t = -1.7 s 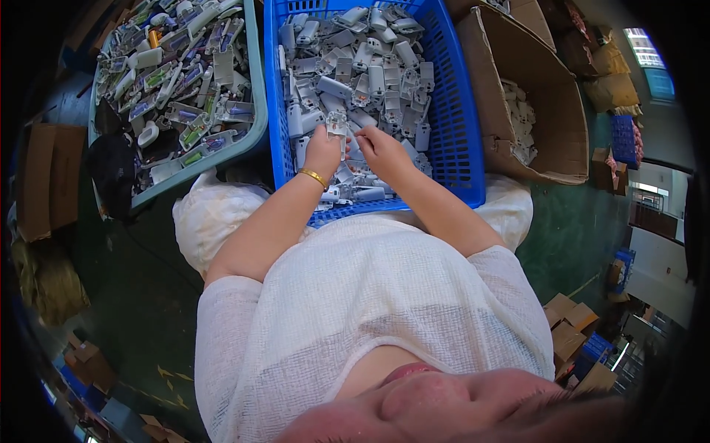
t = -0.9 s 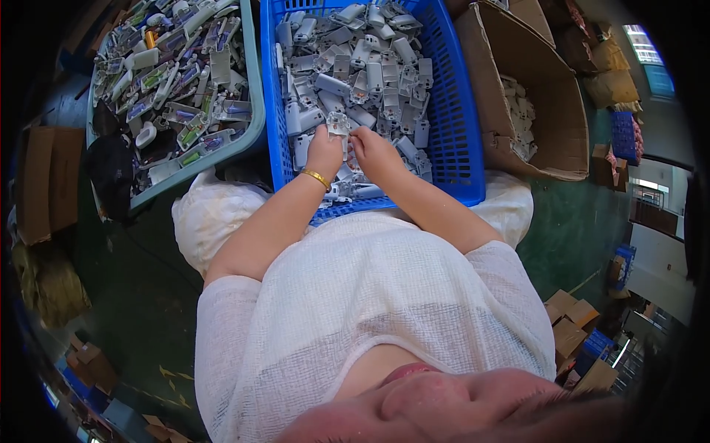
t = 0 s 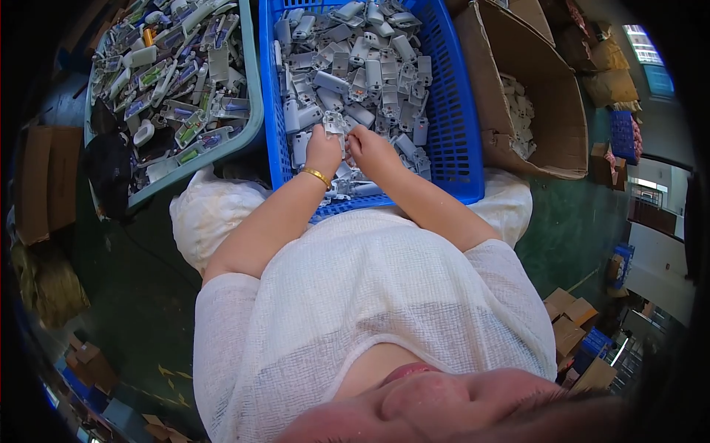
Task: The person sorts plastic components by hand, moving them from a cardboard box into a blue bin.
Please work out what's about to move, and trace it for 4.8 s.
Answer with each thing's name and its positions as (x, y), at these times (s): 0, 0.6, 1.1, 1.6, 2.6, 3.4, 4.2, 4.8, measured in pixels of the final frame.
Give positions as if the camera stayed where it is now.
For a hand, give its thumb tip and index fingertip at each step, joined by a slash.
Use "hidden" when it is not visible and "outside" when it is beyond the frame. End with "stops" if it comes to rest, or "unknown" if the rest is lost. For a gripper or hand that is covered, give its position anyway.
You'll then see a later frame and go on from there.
small green-handled screwdriver: hidden (432, 125) (427, 104) hidden hidden hidden (379, 153) (560, 97)
white plastic casing: (334, 126) (398, 109) hidden hidden hidden hidden hidden hidden
white plastic casing: hidden hidden hidden hidden (347, 122) (340, 122) (348, 126) (536, 69)
left hand: (332, 136)/(330, 130) (363, 151)/(353, 114) (339, 137)/(331, 120) (349, 144)/(340, 131) (345, 133)/(347, 126) (338, 132)/(339, 127) (346, 138)/(341, 120) (356, 145)/(346, 121)
right hand: (350, 140)/(351, 141) (423, 101)/(424, 93) (429, 110)/(425, 94) (401, 152)/(401, 140) (363, 140)/(365, 140) (358, 138)/(361, 143) (361, 116)/(361, 120) (546, 82)/(552, 77)

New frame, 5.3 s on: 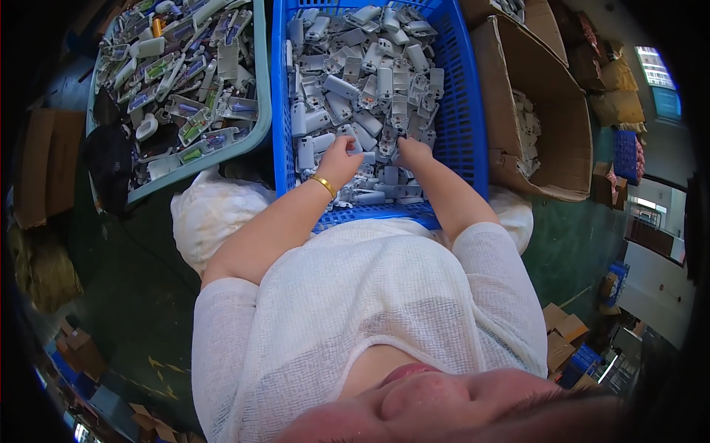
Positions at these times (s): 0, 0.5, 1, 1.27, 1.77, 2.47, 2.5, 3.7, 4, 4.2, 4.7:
small green-handled screwdriver: (478, 124) (395, 134) (385, 152) hidden hidden hidden hidden (418, 153) (441, 150) (446, 149) (536, 122)
white plastic casing: hidden (386, 133) (361, 134) (362, 133) (360, 134) (353, 131) (354, 132) (384, 121) (409, 117) (425, 114) (527, 102)
left hand: (361, 155)/(352, 141) (357, 143)/(354, 146) (360, 143)/(364, 137) (359, 141)/(359, 133) (356, 142)/(358, 133) (350, 141)/(352, 135) (350, 141)/(351, 135) (359, 150)/(343, 112) (356, 150)/(344, 124) (358, 150)/(347, 127) (354, 148)/(346, 130)
right hand: (398, 162)/(401, 145) (382, 144)/(388, 126) (371, 156)/(379, 142) (374, 156)/(376, 152) (373, 156)/(374, 154) (368, 153)/(369, 153) (367, 154)/(369, 153) (407, 124)/(408, 123) (427, 128)/(429, 125) (434, 141)/(434, 138) (528, 112)/(537, 102)

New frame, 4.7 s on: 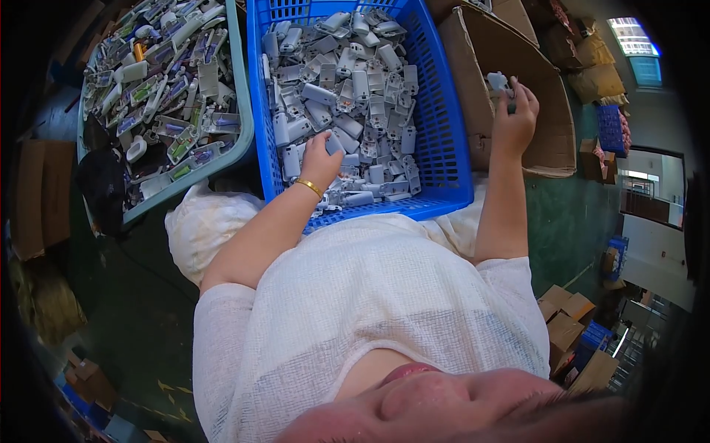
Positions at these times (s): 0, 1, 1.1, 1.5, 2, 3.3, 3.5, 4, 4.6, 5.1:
small green-handled screwdriver: (510, 103) hidden hidden hidden hidden hidden hidden hidden hidden (422, 139)
white plastic casing: hidden hidden hidden hidden hidden (342, 142) (339, 141) (328, 140) (330, 135) (399, 102)
left hand: (338, 151)/(329, 134) (342, 155)/(335, 147) (344, 156)/(337, 148) (345, 156)/(339, 149) (348, 157)/(341, 151) (343, 149)/(345, 145) (343, 149)/(342, 146) (334, 148)/(335, 144) (333, 149)/(332, 142) (340, 151)/(323, 123)
right hand: (501, 94)/(509, 83) (393, 175)/(396, 171) (396, 175)/(398, 170) (397, 173)/(396, 166) (386, 171)/(388, 165) (358, 159)/(359, 158) (352, 161)/(354, 160) (346, 157)/(350, 157) (356, 147)/(356, 148) (420, 101)/(422, 100)

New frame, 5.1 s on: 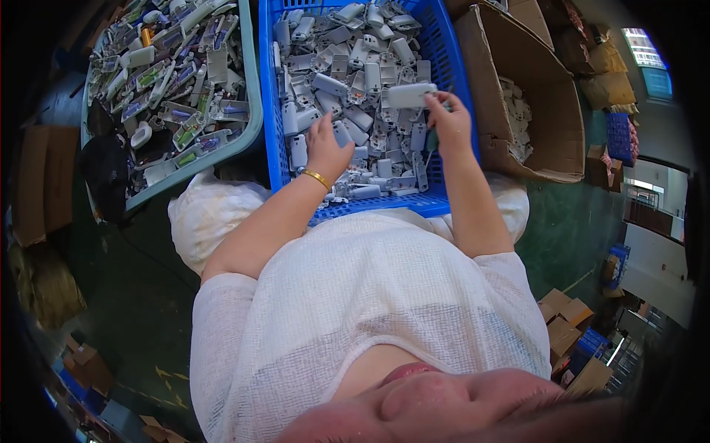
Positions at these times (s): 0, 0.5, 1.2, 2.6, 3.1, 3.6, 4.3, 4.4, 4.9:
small green-handled screwdriver: (432, 135) (411, 104) hidden hidden (382, 164) (560, 103) (471, 120) (457, 124) (387, 146)
white plastic casing: hidden hidden hidden (340, 126) (358, 130) (560, 83) hidden hidden hidden
white plastic casing: hidden hidden hidden hidden hidden hidden (382, 110) (377, 111) (352, 147)
left hand: (348, 144)/(331, 114) (344, 144)/(328, 129) (345, 143)/(334, 122) (341, 135)/(342, 133) (345, 149)/(346, 119) (350, 146)/(334, 119) (353, 156)/(339, 136) (353, 150)/(339, 137) (356, 143)/(362, 138)
right hand: (431, 97)/(434, 96) (402, 105)/(411, 95) (376, 124)/(374, 118) (357, 144)/(359, 147) (366, 127)/(365, 131) (549, 87)/(569, 91) (373, 121)/(382, 120) (372, 123)/(379, 122) (380, 145)/(373, 135)

